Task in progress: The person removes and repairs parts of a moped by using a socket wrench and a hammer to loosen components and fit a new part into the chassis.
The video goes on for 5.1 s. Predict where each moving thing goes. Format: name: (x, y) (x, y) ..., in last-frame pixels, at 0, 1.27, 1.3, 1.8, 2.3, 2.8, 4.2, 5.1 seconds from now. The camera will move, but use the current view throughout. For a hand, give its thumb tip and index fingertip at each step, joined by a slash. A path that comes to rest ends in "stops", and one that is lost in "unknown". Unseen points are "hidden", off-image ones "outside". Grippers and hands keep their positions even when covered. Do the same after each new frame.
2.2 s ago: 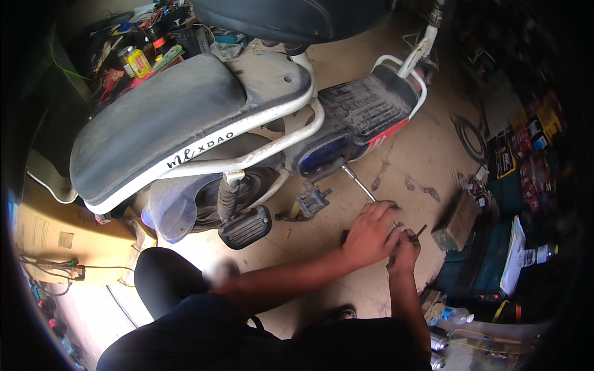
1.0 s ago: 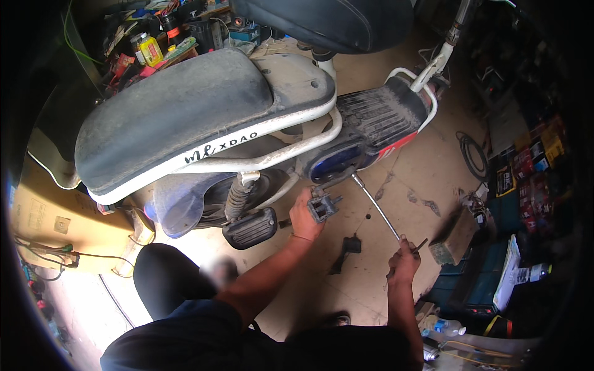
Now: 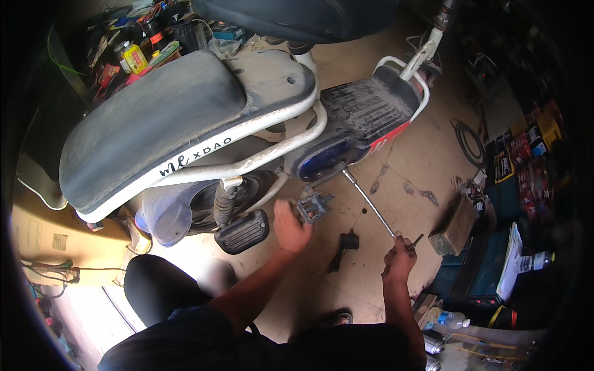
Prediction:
T-handle socket wrench: (375, 210) (374, 215) (374, 214) (377, 212) (375, 214) (376, 220) (375, 222) (372, 216)
left hand: (311, 212)/(298, 205) (387, 271)/(386, 269) (387, 271)/(387, 270) (392, 265)/(393, 263) (384, 252)/(388, 237) (375, 209)/(378, 210) (370, 202)/(376, 203) (369, 198)/(375, 201)
right hand: (399, 234)/(402, 246) (418, 232)/(417, 245) (418, 232)/(417, 246) (428, 227)/(427, 244) (395, 258)/(399, 239) (385, 267)/(386, 259) (389, 259)/(390, 247) (384, 265)/(386, 256)

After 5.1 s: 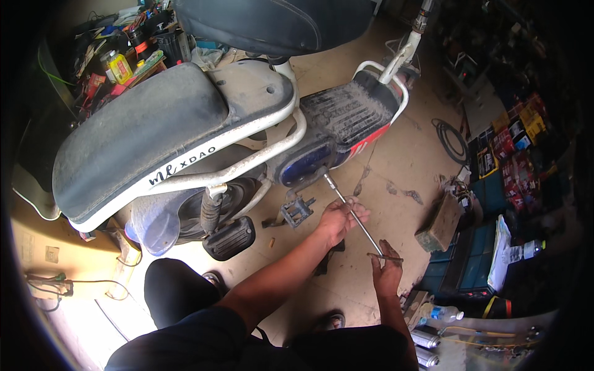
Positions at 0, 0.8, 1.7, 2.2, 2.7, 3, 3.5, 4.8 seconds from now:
T-handle socket wrench: (355, 218) (356, 216) (358, 216) (356, 217) (356, 217) (354, 216) (357, 213) (368, 259)
left hand: (351, 200)/(358, 202) (350, 196)/(358, 197) (352, 195)/(359, 195) (351, 196)/(358, 196) (352, 194)/(359, 193) (358, 198)/(362, 192) (357, 200)/(358, 199) (328, 233)/(329, 232)
right hand: (371, 265)/(373, 255) (385, 250)/(385, 239) (373, 259)/(372, 249) (378, 270)/(375, 254) (375, 263)/(373, 255) (380, 250)/(380, 235) (371, 233)/(377, 234) (368, 269)/(369, 271)

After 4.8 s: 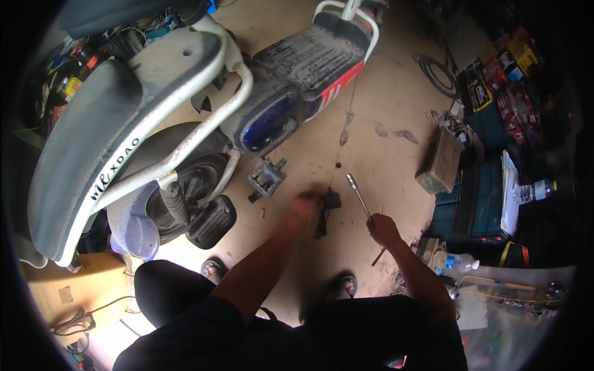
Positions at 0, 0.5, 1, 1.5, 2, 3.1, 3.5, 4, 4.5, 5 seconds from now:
T-handle socket wrench: (367, 211) (370, 224) stops
claw hammer: hidden hidden (325, 225) (357, 226) (388, 181) (335, 166) (428, 132) (454, 81) (468, 77) (404, 109)
pedal with crank arm: (266, 177) (266, 177) (265, 176) (296, 154) stops
left hand: (319, 191)/(320, 189) (304, 206)/(294, 201) (281, 185)/(276, 184) (362, 244)/(376, 229) (304, 185)/(298, 161) (294, 168)/(291, 165) (288, 188)/(296, 186) (276, 177)/(282, 174) stops
right hand: (369, 222)/(371, 223) (369, 220)/(372, 215) (317, 210)/(313, 217) (355, 197)/(343, 207) (382, 163)/(378, 152) (322, 155)/(322, 144) (405, 125)/(389, 125) (428, 69)/(412, 66) (429, 67)/(408, 70) (409, 86)/(396, 94)

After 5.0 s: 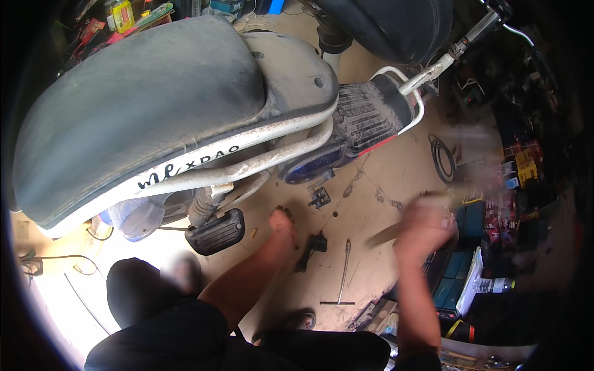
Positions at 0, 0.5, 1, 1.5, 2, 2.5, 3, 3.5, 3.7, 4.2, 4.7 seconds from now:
claw hammer: (436, 209) (415, 211) (391, 223) (364, 233) (382, 226) (371, 234) (366, 226) (445, 203) (377, 221) (372, 231) (362, 277)
pedal with crank arm: (319, 197) (319, 197) (319, 197) (319, 197) (319, 197) (319, 197) (319, 197) (319, 197) (319, 197) (310, 192) (326, 207)
left hand: (279, 207)/(284, 205) (282, 208)/(287, 206) (283, 210)/(290, 209) (283, 205)/(292, 206) (282, 210)/(286, 209) (280, 205)/(286, 205) (273, 204)/(276, 203) (280, 207)/(282, 202) (279, 208)/(282, 203) (315, 193)/(312, 187) (319, 197)/(318, 196)
right hand: (448, 196)/(435, 196) (409, 199)/(401, 199) (387, 203)/(387, 208) (360, 229)/(368, 233) (374, 211)/(377, 214) (380, 214)/(379, 215) (396, 210)/(396, 221) (436, 189)/(428, 204) (367, 211)/(367, 220) (369, 224)/(365, 233) (355, 279)/(358, 286)

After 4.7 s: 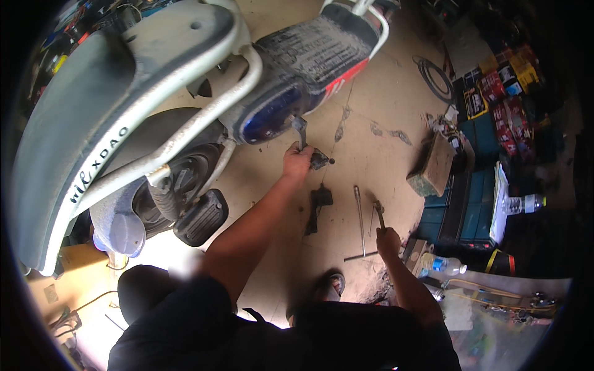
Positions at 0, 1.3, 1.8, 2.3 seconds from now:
pedal with crank arm: (315, 158) (297, 218) (329, 223) (329, 223)
small metal nut: hidden hidden (314, 112) (294, 119)
left hand: (311, 149)/(310, 149) (291, 219)/(280, 213) (251, 200)/(249, 175) (250, 178)/(250, 146)
right hand: (378, 228)/(383, 235) (295, 206)/(292, 203) (313, 119)/(313, 112) (298, 126)/(301, 119)

